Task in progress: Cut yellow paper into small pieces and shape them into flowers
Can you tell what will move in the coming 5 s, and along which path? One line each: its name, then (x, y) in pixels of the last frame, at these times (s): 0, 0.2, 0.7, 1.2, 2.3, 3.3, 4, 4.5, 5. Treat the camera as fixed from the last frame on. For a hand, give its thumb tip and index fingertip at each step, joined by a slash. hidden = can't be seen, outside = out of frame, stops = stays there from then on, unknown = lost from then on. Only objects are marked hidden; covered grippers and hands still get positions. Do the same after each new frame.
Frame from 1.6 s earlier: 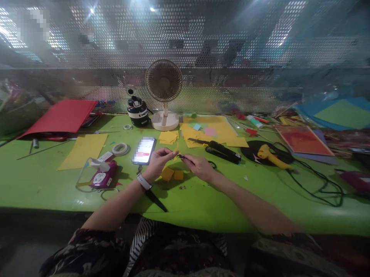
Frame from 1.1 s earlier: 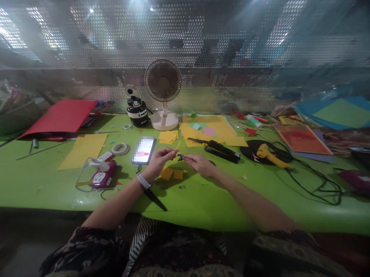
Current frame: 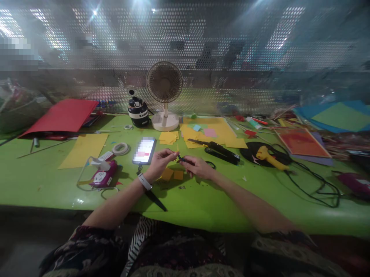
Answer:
small yellow paper strip: (177, 157) (177, 156) (172, 146) stops
left hand: (177, 154)/(175, 156) (178, 153)/(174, 157) (170, 145)/(167, 150) (168, 145)/(166, 150) (171, 147)/(172, 150) (169, 144)/(169, 150) (171, 146)/(171, 150) stops
right hand: (179, 163)/(177, 165) (179, 164)/(178, 159) (184, 159)/(180, 156) (184, 161)/(181, 164) (184, 160)/(181, 157) (180, 162)/(180, 161) (180, 162)/(181, 161) (181, 160)/(180, 158) (180, 160)/(183, 160)

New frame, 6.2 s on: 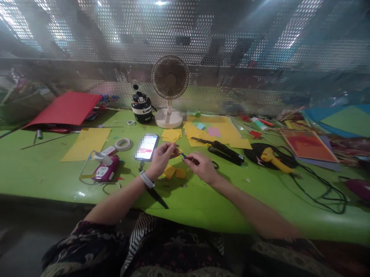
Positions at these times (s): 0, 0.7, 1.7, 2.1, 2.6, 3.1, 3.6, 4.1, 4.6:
small yellow paper strip: (177, 147) (175, 150) (177, 147) (177, 146) (176, 145) (171, 141) (172, 141) (176, 145) (185, 161)
left hand: (176, 145)/(177, 148) (171, 140)/(174, 149) (176, 145)/(176, 148) (176, 145)/(176, 148) (173, 143)/(173, 148) (169, 139)/(168, 144) (170, 141)/(169, 145) (177, 145)/(175, 151) (185, 163)/(181, 166)
right hand: (183, 159)/(184, 161) (182, 162)/(184, 162) (184, 160)/(187, 162) (185, 160)/(187, 163) (185, 161)/(187, 164) (186, 158)/(185, 159) (188, 155)/(187, 160) (193, 154)/(193, 155) (188, 165)/(181, 159)

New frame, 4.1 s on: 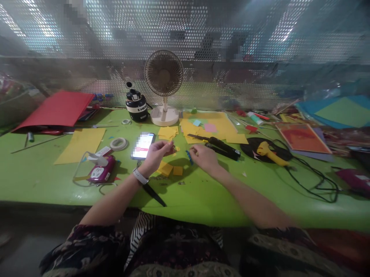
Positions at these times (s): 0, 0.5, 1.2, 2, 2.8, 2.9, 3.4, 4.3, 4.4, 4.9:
small yellow paper strip: (172, 142) (181, 158) (181, 158) (181, 157) (183, 156) (182, 154) (176, 146) (170, 141) (170, 141) (166, 137)
left hand: (173, 143)/(171, 148) (182, 161)/(178, 164) (181, 160)/(178, 164) (181, 163)/(178, 162) (182, 159)/(183, 160) (181, 157)/(182, 158) (175, 145)/(174, 146) (169, 141)/(169, 142) (169, 141)/(169, 141) (166, 137)/(166, 137)
right hand: (190, 151)/(190, 152) (185, 163)/(177, 157) (184, 161)/(181, 159) (183, 160)/(181, 158) (185, 151)/(188, 148) (186, 150)/(190, 147) (189, 146)/(192, 145) (217, 140)/(218, 142) (219, 140)/(221, 143) (216, 141)/(217, 143)

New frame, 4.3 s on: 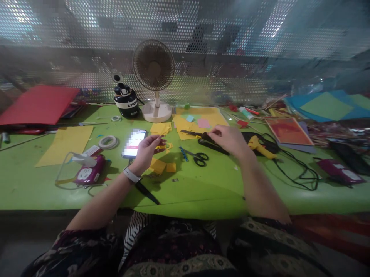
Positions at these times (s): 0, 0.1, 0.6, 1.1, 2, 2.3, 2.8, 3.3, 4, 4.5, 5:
blue-handled quilling tool: (184, 154) (184, 154) (184, 154) (184, 154) (184, 154) (183, 152) (185, 151) (179, 144) (179, 149) stops
left hand: (161, 138)/(161, 138) (161, 138)/(161, 138) (158, 134)/(158, 134) (157, 134)/(158, 134) (158, 134)/(158, 134) (159, 135)/(160, 135) (161, 136)/(160, 137) (166, 141)/(166, 142) stops
right hand: (209, 135)/(211, 138) (212, 136)/(214, 139) (209, 136)/(209, 139) (204, 140)/(205, 141) (183, 153)/(187, 154) (180, 154)/(186, 155) (187, 157)/(187, 157) (182, 149)/(179, 145) stops

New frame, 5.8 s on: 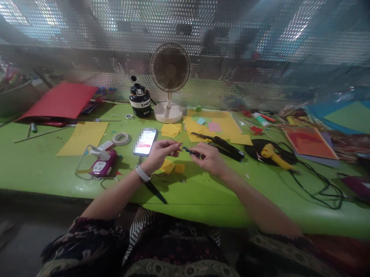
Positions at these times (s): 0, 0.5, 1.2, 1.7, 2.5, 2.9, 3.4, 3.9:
blue-handled quilling tool: (193, 152) (191, 151) (189, 153) (188, 152) (188, 153) (189, 153) (188, 151) (185, 155)
right hand: (191, 155)/(186, 151) (191, 153)/(185, 149) (186, 157)/(182, 149) (187, 157)/(180, 149) (186, 157)/(181, 151) (185, 157)/(181, 150) (186, 154)/(181, 150) (182, 159)/(180, 152)

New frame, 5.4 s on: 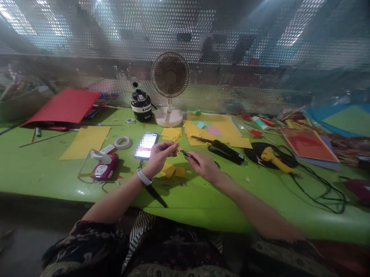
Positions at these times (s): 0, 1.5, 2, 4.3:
blue-handled quilling tool: (187, 155) hidden hidden (195, 164)
yellow hot glue gun: (275, 159) (275, 159) (275, 159) (292, 137)
left hand: (177, 146)/(176, 147) (182, 152)/(182, 154) (177, 144)/(178, 150) (171, 153)/(168, 153)
right hand: (186, 159)/(182, 155) (188, 158)/(185, 151) (189, 157)/(186, 157) (280, 143)/(284, 141)

